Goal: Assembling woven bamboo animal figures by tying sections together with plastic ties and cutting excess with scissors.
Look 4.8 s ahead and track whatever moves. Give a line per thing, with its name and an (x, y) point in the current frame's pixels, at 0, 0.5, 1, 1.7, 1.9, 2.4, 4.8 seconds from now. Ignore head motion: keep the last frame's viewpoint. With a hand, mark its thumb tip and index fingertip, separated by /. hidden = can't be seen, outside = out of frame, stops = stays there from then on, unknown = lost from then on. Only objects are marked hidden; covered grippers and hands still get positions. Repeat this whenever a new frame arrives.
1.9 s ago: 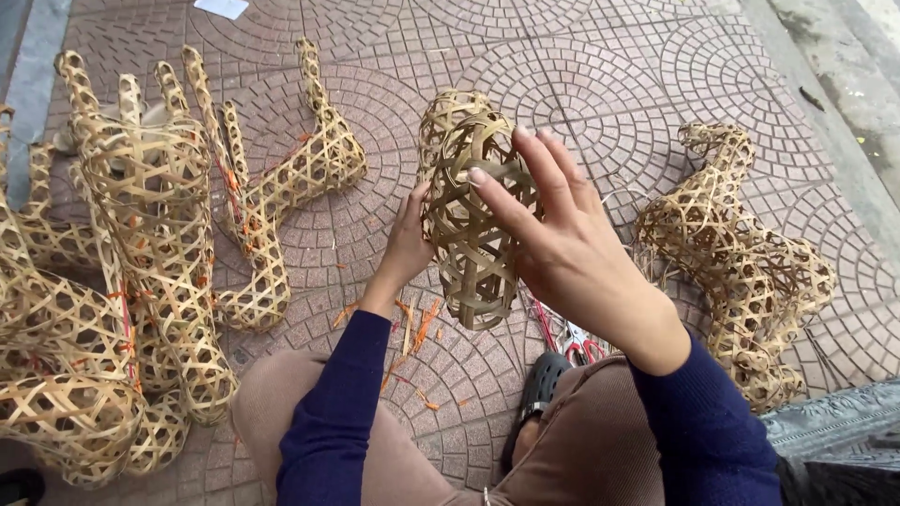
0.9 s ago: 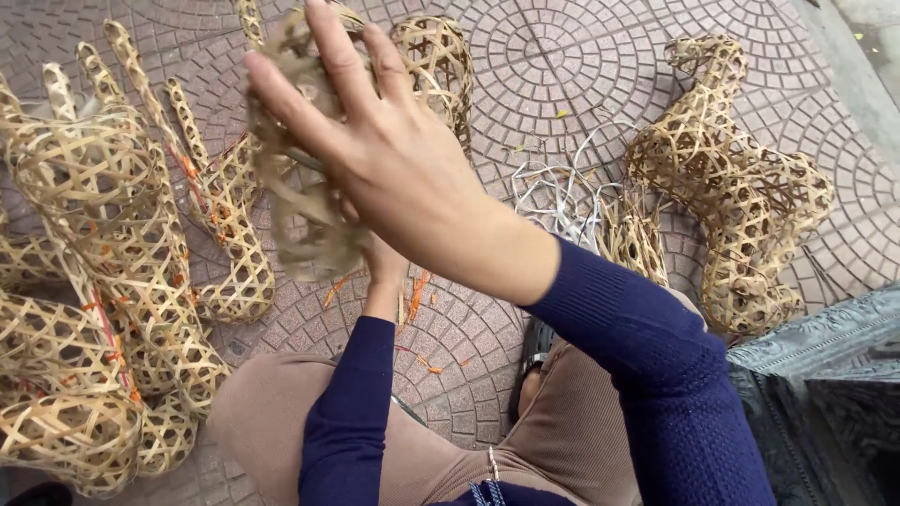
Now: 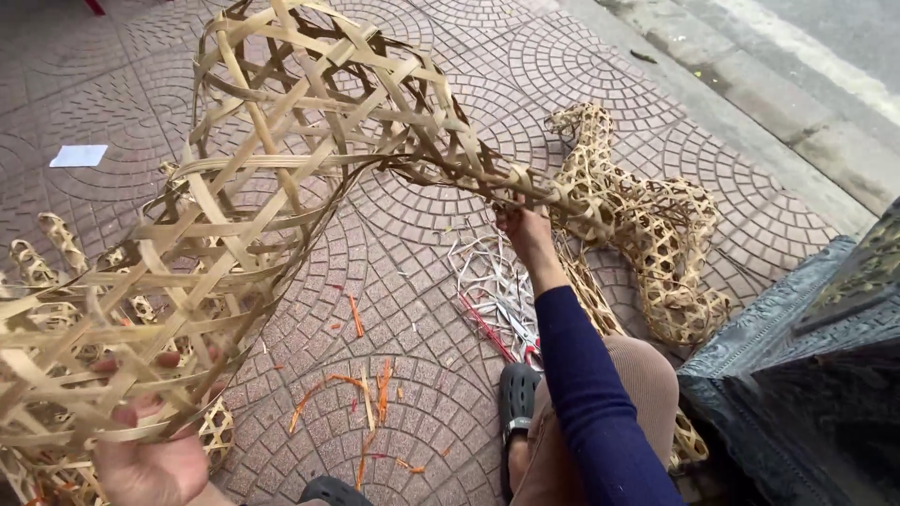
woven bamboo horse body: (246, 211) (279, 229) (359, 252) (352, 240) (333, 231) (234, 195) (269, 219)
narrow woven bamboo leg tube: (593, 302) (593, 302) (593, 302) (594, 284) (615, 288) (596, 253) (287, 334)
left hand: (136, 411)/(94, 354) (248, 356)/(145, 332) (353, 316)/(301, 292) (335, 299)/(280, 274) (324, 291)/(261, 268) (231, 280)/(166, 297) (272, 326)/(236, 307)
right hand: (523, 193)/(516, 196) (523, 243)/(523, 234) (590, 367)/(605, 353) (595, 354)/(614, 336) (611, 352)/(622, 349) (595, 312)/(600, 282) (313, 314)/(339, 330)

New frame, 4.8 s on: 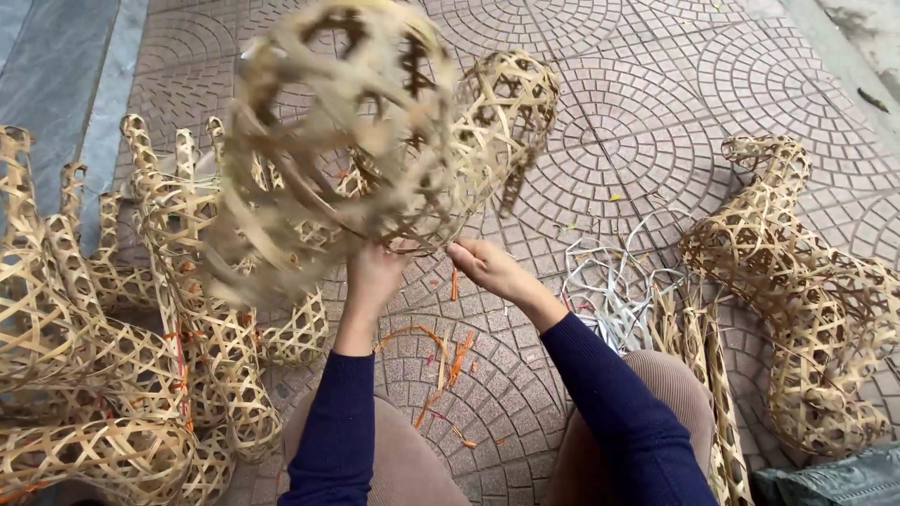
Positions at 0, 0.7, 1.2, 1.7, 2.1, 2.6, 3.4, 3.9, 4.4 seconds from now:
woven bamboo horse body: (436, 155) (461, 189) (409, 182) (406, 194) (404, 199) (402, 204) (417, 230) (409, 205) (422, 195)
narrow woven bamboo leg tube: (439, 245) (594, 333) (509, 324) (482, 292) (465, 295) (454, 288) (459, 279) stops
left hand: (408, 248)/(388, 222) (429, 257)/(409, 236) (422, 260)/(372, 229) (413, 265)/(367, 230) (416, 270)/(369, 240) (428, 263)/(366, 234) (416, 265)/(372, 228) (415, 259)/(368, 222) (426, 265)/(386, 239)
right hand: (448, 247)/(463, 269) (452, 260)/(466, 267) (461, 296)/(471, 284) (454, 293)/(466, 292) (442, 277)/(443, 273) (434, 290)/(441, 268) (440, 285)/(444, 259) (441, 283)/(440, 258) (444, 284)/(445, 264)

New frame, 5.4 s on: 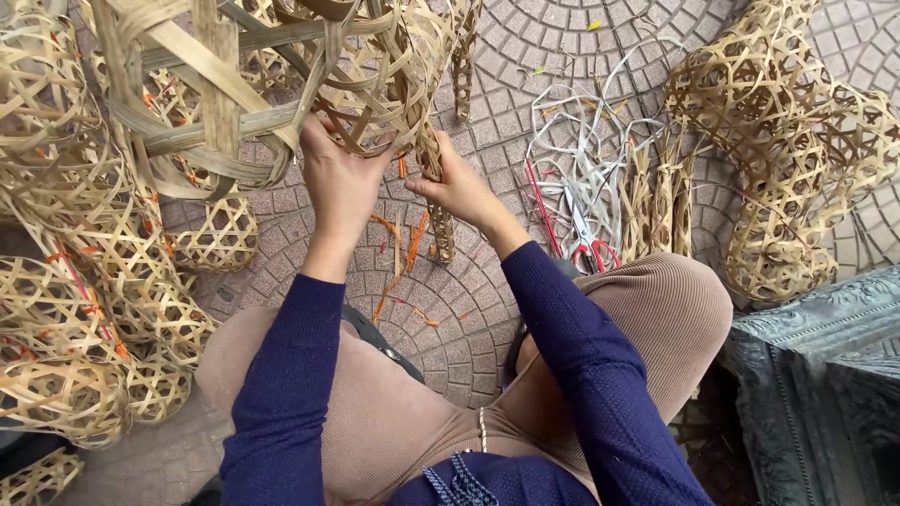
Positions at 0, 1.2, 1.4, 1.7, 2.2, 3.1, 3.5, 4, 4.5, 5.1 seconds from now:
woven bamboo horse body: (359, 70) (427, 166) (420, 170) (412, 176) (423, 174) (427, 170) (430, 173) (432, 161) (455, 186) (443, 180)
narrow woven bamboo leg tube: (430, 162) (474, 311) (465, 306) (455, 301) (464, 295) (463, 298) (463, 311) (470, 289) (494, 316) (476, 304)
left hand: (386, 141)/(325, 110) (380, 201)/(377, 207) (374, 211)/(380, 220) (366, 216)/(364, 225) (407, 205)/(397, 216) (402, 204)/(392, 215) (397, 210)/(389, 219) (405, 191)/(396, 199) (431, 212)/(423, 220) (411, 215)/(399, 218)
right hand: (399, 186)/(425, 128) (412, 246)/(422, 238) (407, 247)/(419, 229) (396, 251)/(410, 239) (408, 253)/(417, 245) (570, 227)/(570, 225) (581, 234)/(583, 239) (609, 237)/(615, 241) (767, 131)/(781, 115) (474, 277)/(462, 261)

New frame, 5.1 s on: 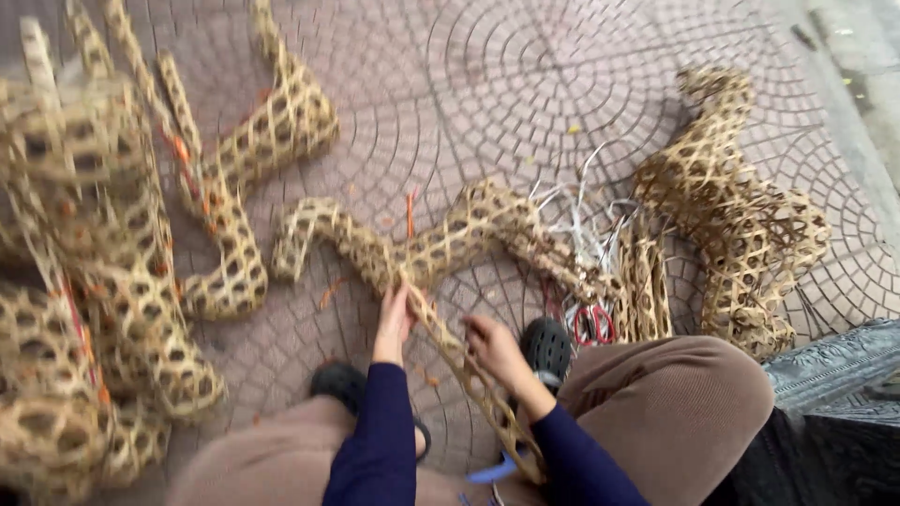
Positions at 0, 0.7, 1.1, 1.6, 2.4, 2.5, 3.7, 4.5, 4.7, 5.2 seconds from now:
narrow woven bamboo leg tube: (464, 368) (465, 351) (451, 343) (464, 341) (466, 336) (467, 335) (458, 324) (461, 328) (453, 327) (447, 313)
left hand: (406, 280)/(392, 283) (404, 301)/(424, 294) (413, 292)/(414, 280) (437, 299)/(425, 282) (432, 296)/(430, 286) (430, 297)/(433, 288) (411, 285)/(427, 277) (400, 267)/(406, 281) stops
right hand: (471, 338)/(460, 323) (461, 352)/(446, 327) (470, 366)/(452, 341) (475, 370)/(460, 345) (470, 365)/(454, 342) (464, 362)/(450, 339) (454, 343)/(434, 320) (459, 349)/(446, 332) (454, 348)/(443, 331) (446, 326)/(433, 316)

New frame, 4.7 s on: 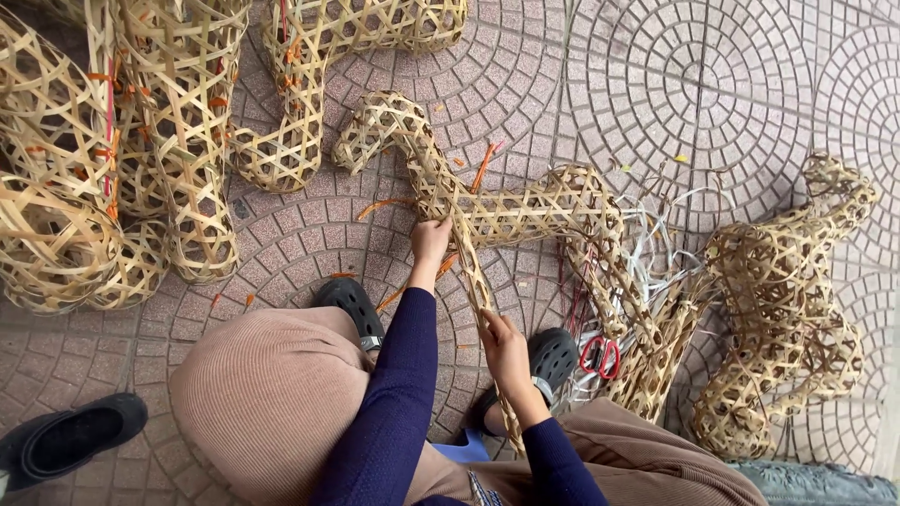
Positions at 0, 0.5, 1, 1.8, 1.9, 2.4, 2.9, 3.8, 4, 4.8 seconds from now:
narrow woven bamboo leg tube: (482, 309) (485, 291) (484, 288) (483, 294) (484, 291) (482, 290) (478, 278) (482, 307) (483, 303) (480, 334)
left hand: (455, 220)/(454, 231) (454, 224)/(452, 235) (453, 224)/(452, 236) (448, 202)/(434, 195) (446, 204)/(433, 195) (444, 203)/(433, 201) (443, 200)/(434, 198) (440, 197)/(432, 199) (441, 194)/(434, 196) (422, 273)/(422, 267)
right hand: (480, 334)/(478, 312) (480, 307)/(473, 290) (479, 300)/(474, 285) (476, 303)/(468, 282) (477, 304)/(468, 282) (475, 300)/(464, 282) (470, 282)/(467, 277) (467, 276)/(473, 265) (467, 269)/(477, 260) (543, 292)/(535, 285)

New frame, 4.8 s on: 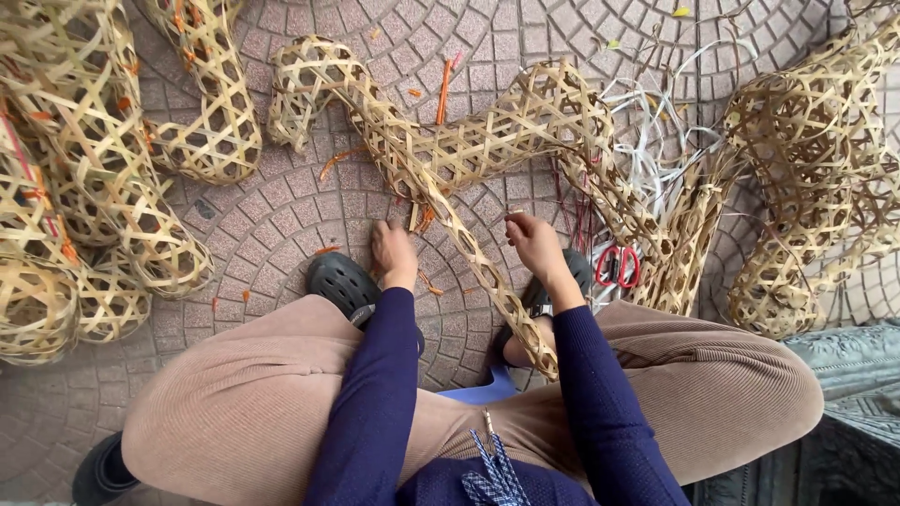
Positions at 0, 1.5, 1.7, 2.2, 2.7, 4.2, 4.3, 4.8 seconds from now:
orange plastic tie: (425, 219) (634, 276) (584, 179) (448, 203) (431, 202) (435, 222) stops
left hand: (396, 232)/(396, 226) (526, 272)/(546, 257) (535, 293)/(552, 256) (419, 218)/(420, 204) (419, 219)/(419, 201) (427, 224)/(429, 210) (426, 222)/(428, 213) (440, 211)/(435, 228)
right hand: (510, 226)/(503, 219) (732, 252)/(738, 235) (618, 221)/(622, 215) (465, 200)/(464, 196) (440, 198)/(427, 190) (452, 222)/(443, 211) (453, 220)/(445, 209) (459, 221)/(447, 212)

